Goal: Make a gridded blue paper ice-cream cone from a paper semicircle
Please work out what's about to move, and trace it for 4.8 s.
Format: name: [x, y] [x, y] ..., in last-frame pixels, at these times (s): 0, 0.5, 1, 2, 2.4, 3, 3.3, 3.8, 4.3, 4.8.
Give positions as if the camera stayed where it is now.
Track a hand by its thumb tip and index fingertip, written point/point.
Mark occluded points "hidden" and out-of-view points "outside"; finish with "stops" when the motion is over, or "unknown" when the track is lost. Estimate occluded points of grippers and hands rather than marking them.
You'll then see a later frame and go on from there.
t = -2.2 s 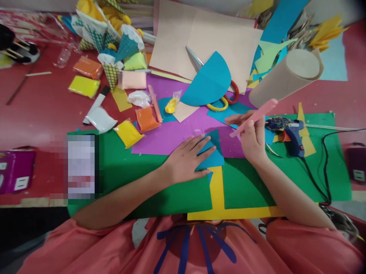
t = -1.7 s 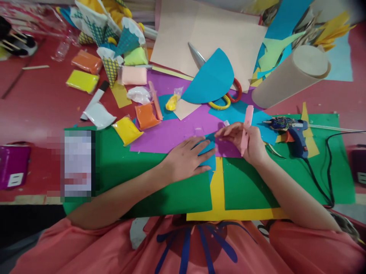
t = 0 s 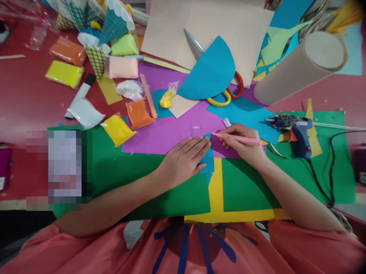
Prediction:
pink pen: [237, 139] [239, 138] [237, 140] [241, 138] [244, 133] [263, 129] [253, 126] [251, 129] [239, 137] [220, 111]
small translucent pen cap: [226, 123] [226, 123] [226, 123] [226, 123] [226, 123] [219, 122] [215, 122] [212, 119] [213, 138] hidden
left hand: [205, 161]/[210, 144] [205, 162]/[211, 144] [205, 162]/[211, 144] [205, 160]/[211, 142] [153, 111]/[157, 110] [222, 128]/[223, 126] [217, 124]/[214, 124] [213, 118]/[213, 112] [217, 133]/[208, 133] [192, 117]/[200, 112]
right hand: [219, 135]/[217, 136] [221, 134]/[220, 136] [219, 135]/[217, 138] [224, 131]/[221, 135] [237, 127]/[227, 128] [261, 125]/[257, 121] [256, 120]/[246, 123] [252, 123]/[244, 127] [243, 135]/[234, 134] [243, 140]/[223, 132]

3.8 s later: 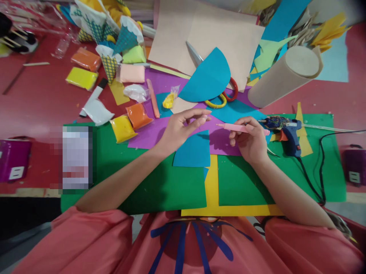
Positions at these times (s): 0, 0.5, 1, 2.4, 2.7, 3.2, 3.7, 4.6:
pink pen: [244, 129] [233, 135] [214, 111] [161, 97] stops
orange pen: [153, 98] [153, 98] [153, 98] [226, 153] [227, 154] [235, 135] [235, 135] [230, 134]
small translucent pen cap: [207, 117] [207, 134] hidden hidden hidden hidden hidden hidden
small translucent pen cap: hidden hidden hidden [210, 150] [211, 152] [184, 113] stops
left hand: [208, 117]/[209, 112] [212, 130]/[205, 131] [189, 115]/[197, 112] [209, 153]/[210, 147] [209, 155]/[211, 149] [198, 142]/[204, 135] [200, 150]/[205, 144] [200, 150]/[205, 146]
right hand: [243, 122]/[237, 126] [234, 132]/[228, 132] [233, 136]/[218, 130] [215, 151]/[213, 145] [216, 151]/[210, 143] [230, 129]/[217, 128] [219, 131]/[215, 131] [214, 129]/[215, 136]

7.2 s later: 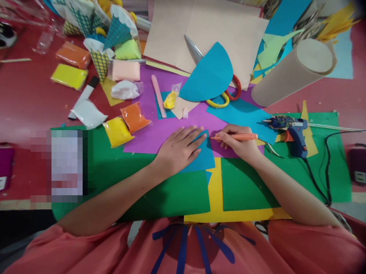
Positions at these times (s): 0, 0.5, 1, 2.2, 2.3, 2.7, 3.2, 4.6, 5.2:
blue quarter-circle paper: [202, 156] [202, 156] [205, 148] [203, 144] [202, 144] [201, 138] stops
left hand: [199, 148]/[207, 135] [200, 148]/[207, 135] [204, 165]/[208, 143] unknown
right hand: [216, 133]/[218, 141] [216, 136]/[219, 143] [221, 127]/[216, 130] [221, 131]/[221, 139] [222, 133]/[222, 141] [223, 131]/[221, 138] [220, 133]/[219, 139] [221, 138]/[221, 147] [222, 141]/[222, 150]

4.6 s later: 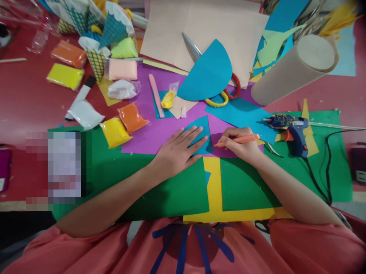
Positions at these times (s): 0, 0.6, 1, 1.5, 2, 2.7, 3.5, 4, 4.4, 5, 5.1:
blue quarter-circle paper: [200, 139] [200, 139] [200, 139] [205, 154] [207, 157] [207, 156] [205, 149] stops
orange pen: [237, 141] [239, 142] [237, 144] [243, 135] [240, 135] [239, 136] [234, 134] [235, 136] [237, 138] [242, 134] [242, 134]
left hand: [201, 155]/[207, 138] [201, 155]/[207, 138] [201, 155]/[208, 138] [202, 163]/[210, 150] [203, 162]/[210, 152] [203, 162]/[210, 152] [200, 157]/[209, 145] [201, 156]/[210, 145] [201, 156]/[209, 144] [200, 156]/[208, 142] [200, 155]/[208, 141]
right hand: [220, 138]/[220, 147] [221, 141]/[221, 150] [219, 143]/[222, 152] [226, 127]/[218, 131] [223, 127]/[220, 133] [221, 132]/[220, 139] [217, 130]/[216, 131] [218, 132]/[216, 137] [218, 133]/[219, 142] [225, 127]/[220, 134] [225, 126]/[217, 130]

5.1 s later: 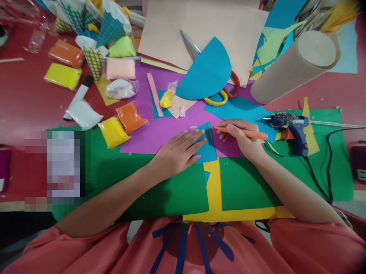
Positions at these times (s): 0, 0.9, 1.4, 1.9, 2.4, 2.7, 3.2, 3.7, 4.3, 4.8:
blue quarter-circle paper: [204, 148] [202, 148] [198, 138] [201, 130] [200, 130] [200, 130] [200, 130] [200, 130] [206, 144] [202, 144]
orange pen: [242, 132] [236, 140] [249, 130] [241, 133] [239, 134] [239, 135] [238, 137] [245, 130] [239, 131] [243, 133]
left hand: [199, 155]/[207, 140] [203, 165]/[207, 139] [194, 150]/[200, 143] [200, 154]/[205, 140] [201, 156]/[205, 140] [202, 156]/[206, 140] [201, 156]/[206, 140] [201, 156]/[206, 141] [205, 167]/[210, 155] [204, 161]/[207, 147]
right hand: [224, 125]/[217, 129] [215, 137]/[226, 145] [228, 123]/[231, 133] [220, 127]/[220, 132] [218, 129]/[219, 136] [218, 130]/[221, 140] [219, 136]/[225, 145] [224, 131]/[227, 139] [218, 123]/[220, 129] [223, 122]/[217, 125]

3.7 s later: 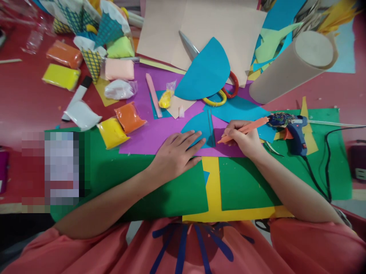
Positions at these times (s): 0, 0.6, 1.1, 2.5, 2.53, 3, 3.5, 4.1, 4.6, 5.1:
blue quarter-circle paper: [200, 130] [205, 144] [201, 144] [214, 146] [215, 146] [211, 149] stops
orange pen: [244, 130] [238, 131] [242, 133] [243, 140] [248, 141] [309, 147] [312, 150] [223, 132] [234, 129] [226, 130]
blue hot glue gun: [294, 128] [294, 128] [294, 128] [294, 128] [294, 128] [293, 125] [297, 116] [298, 125] stops
left hand: [200, 156]/[205, 141] [205, 167]/[209, 155] [203, 161]/[206, 148] [204, 171]/[210, 150] [204, 171]/[210, 150] [205, 170]/[208, 148] [207, 174]/[213, 150] [207, 172]/[209, 150] [205, 168]/[209, 148] [203, 161]/[203, 148]
right hand: [223, 131]/[226, 139] [217, 123]/[219, 129] [222, 122]/[217, 125] [226, 138]/[220, 130] [229, 136]/[224, 130] [293, 142]/[307, 136] [291, 127]/[278, 126] [206, 129]/[209, 135] [215, 123]/[215, 130] [209, 126]/[210, 133]

